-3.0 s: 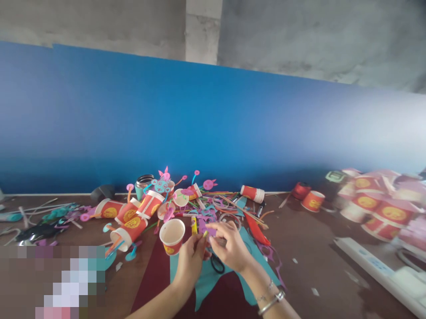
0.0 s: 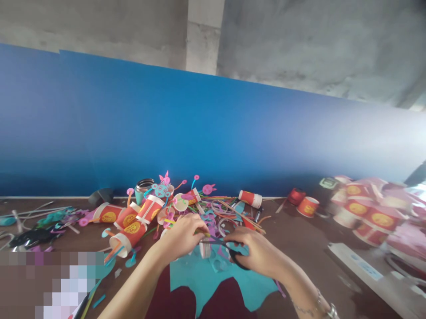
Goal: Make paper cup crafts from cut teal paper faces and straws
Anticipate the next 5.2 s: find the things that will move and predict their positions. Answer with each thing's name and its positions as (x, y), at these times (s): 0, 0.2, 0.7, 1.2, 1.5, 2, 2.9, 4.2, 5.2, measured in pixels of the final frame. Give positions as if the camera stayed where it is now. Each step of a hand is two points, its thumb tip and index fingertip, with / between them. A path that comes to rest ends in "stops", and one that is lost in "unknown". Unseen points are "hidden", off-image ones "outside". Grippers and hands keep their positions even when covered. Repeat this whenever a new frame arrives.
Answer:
bunch of orange, yellow and green straws: (206, 235) (203, 234) (207, 233) (209, 232) (211, 235) (208, 226) (196, 243) (210, 240) (222, 254)
left hand: (202, 234)/(210, 238) (202, 234)/(210, 236) (205, 233)/(211, 235) (206, 232)/(212, 235) (209, 234)/(213, 239) (205, 225)/(211, 229) (210, 211)/(215, 216) (213, 228)/(217, 220) (215, 222)/(214, 231)
right hand: (239, 256)/(224, 243) (235, 257)/(220, 244) (241, 259)/(221, 249) (241, 257)/(224, 248) (238, 257)/(222, 248) (236, 252)/(224, 245) (218, 228)/(215, 232) (221, 205)/(218, 212) (216, 228)/(214, 233)

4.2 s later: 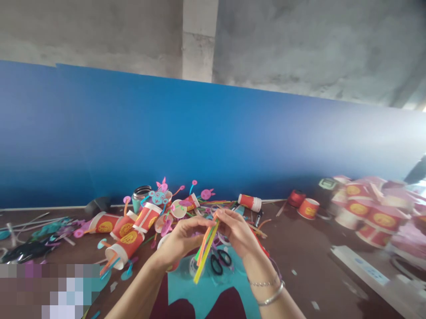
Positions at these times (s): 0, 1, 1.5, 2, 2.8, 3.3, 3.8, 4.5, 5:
bunch of orange, yellow and green straws: (207, 248) (219, 263) (218, 252) (207, 228) (213, 233) (214, 233) (211, 239) (212, 235) (212, 229)
left hand: (210, 236)/(213, 227) (211, 229)/(210, 239) (212, 223)/(213, 233) (194, 211)/(196, 213) (214, 227)/(211, 242) (211, 226)/(212, 225) (212, 227)/(210, 226) (211, 225)/(209, 237) (203, 222)/(201, 224)
right hand: (217, 211)/(215, 218) (212, 236)/(211, 240) (210, 228)/(212, 211) (212, 224)/(211, 220) (216, 217)/(216, 222) (213, 223)/(213, 223) (208, 231)/(204, 231) (208, 225)/(207, 226) (212, 218)/(210, 221)

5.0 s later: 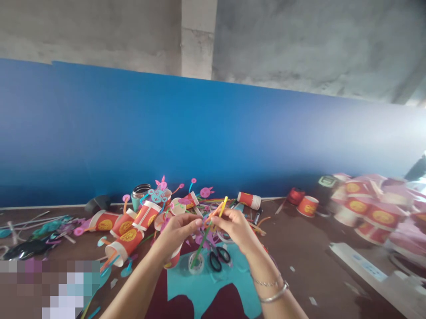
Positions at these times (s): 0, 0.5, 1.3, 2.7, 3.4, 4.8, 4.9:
bunch of orange, yellow and green straws: (211, 227) (194, 228) (181, 247) (179, 250) (177, 256) (180, 250) (181, 251)
left hand: (202, 220)/(201, 222) (178, 257)/(163, 230) (180, 257)/(166, 238) (178, 257)/(162, 238) (179, 260)/(167, 242) (181, 266)/(175, 242) (182, 267)/(176, 240)
right hand: (211, 216)/(209, 219) (198, 224)/(192, 225) (181, 248)/(171, 247) (181, 252)/(170, 249) (177, 257)/(166, 259) (178, 254)/(173, 257) (177, 253)/(173, 258)

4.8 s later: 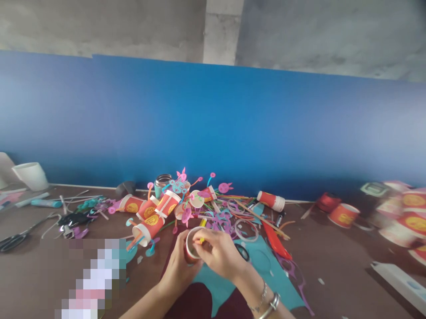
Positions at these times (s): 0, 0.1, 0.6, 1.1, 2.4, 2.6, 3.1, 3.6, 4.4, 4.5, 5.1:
red and white paper cup: (194, 245) (193, 246) (195, 250) (196, 251) (198, 256) (202, 253) (203, 253) (193, 240) (196, 247) (196, 247) (201, 248)
bunch of orange, yellow and green straws: (200, 241) (201, 242) (205, 241) (210, 243) (210, 248) (211, 241) (209, 240) (197, 240) (207, 266) stops
left hand: (200, 256)/(194, 233) (200, 257)/(195, 231) (203, 263)/(195, 232) (206, 264)/(200, 234) (203, 261)/(202, 241) (206, 261)/(201, 236) (204, 268)/(203, 238) (199, 249)/(187, 227) (197, 253)/(190, 235) (198, 254)/(191, 235) (200, 257)/(198, 236)
right hand: (198, 245)/(193, 247) (197, 244)/(194, 247) (199, 241)/(194, 241) (203, 243)/(196, 248) (195, 242)/(188, 243) (199, 234)/(195, 235) (201, 236)/(198, 234) (207, 222)/(208, 222) (204, 237)/(204, 247) (203, 237)/(203, 248) (208, 234)/(205, 241)

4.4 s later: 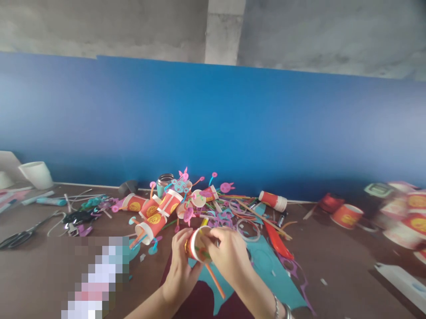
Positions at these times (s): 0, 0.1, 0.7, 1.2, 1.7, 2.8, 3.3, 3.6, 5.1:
red and white paper cup: (198, 245) (198, 245) (203, 247) (216, 232) (220, 236) (219, 239) (221, 242) (223, 244) (222, 241)
bunch of orange, yellow and green straws: (209, 265) (209, 265) (211, 263) (212, 234) (218, 238) (215, 238) (220, 236) (222, 237) (221, 229)
left hand: (199, 252)/(192, 234) (200, 253)/(193, 234) (202, 256)/(200, 235) (219, 247)/(214, 222) (225, 248)/(215, 223) (228, 249)/(220, 223) (231, 255)/(230, 238) (231, 258)/(229, 237) (212, 232)/(214, 219)
right hand: (206, 236)/(206, 246) (205, 236)/(205, 247) (210, 233)/(207, 240) (224, 214)/(220, 219) (223, 215)/(223, 226) (221, 228)/(223, 227) (220, 225)/(219, 230) (218, 226)/(225, 235) (224, 226)/(223, 233)

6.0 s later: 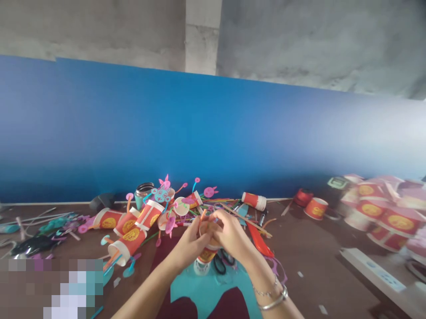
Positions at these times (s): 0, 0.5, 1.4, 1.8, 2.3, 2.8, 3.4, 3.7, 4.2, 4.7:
red and white paper cup: (208, 250) (195, 227) (200, 249) (199, 250) (203, 247) (202, 253) (210, 230) (212, 233) (203, 221) (204, 222)
bunch of orange, yellow and green straws: (204, 222) (200, 220) (202, 225) (203, 224) (205, 229) (205, 232) (221, 212) (221, 214) (204, 203) (203, 204)
left hand: (214, 231)/(215, 219) (185, 212)/(187, 209) (200, 224)/(202, 226) (203, 222)/(210, 220) (201, 218)/(207, 216) (201, 217)/(205, 210) (217, 237)/(217, 218) (218, 242)/(219, 219) (208, 226)/(204, 206) (209, 228)/(205, 208)
right hand: (211, 225)/(208, 226) (228, 205)/(224, 205) (207, 227)/(212, 241) (206, 226)/(205, 238) (209, 217)/(210, 230) (207, 234)/(206, 237) (221, 206)/(221, 212) (218, 208)/(219, 210) (231, 205)/(232, 194) (219, 214)/(214, 214)

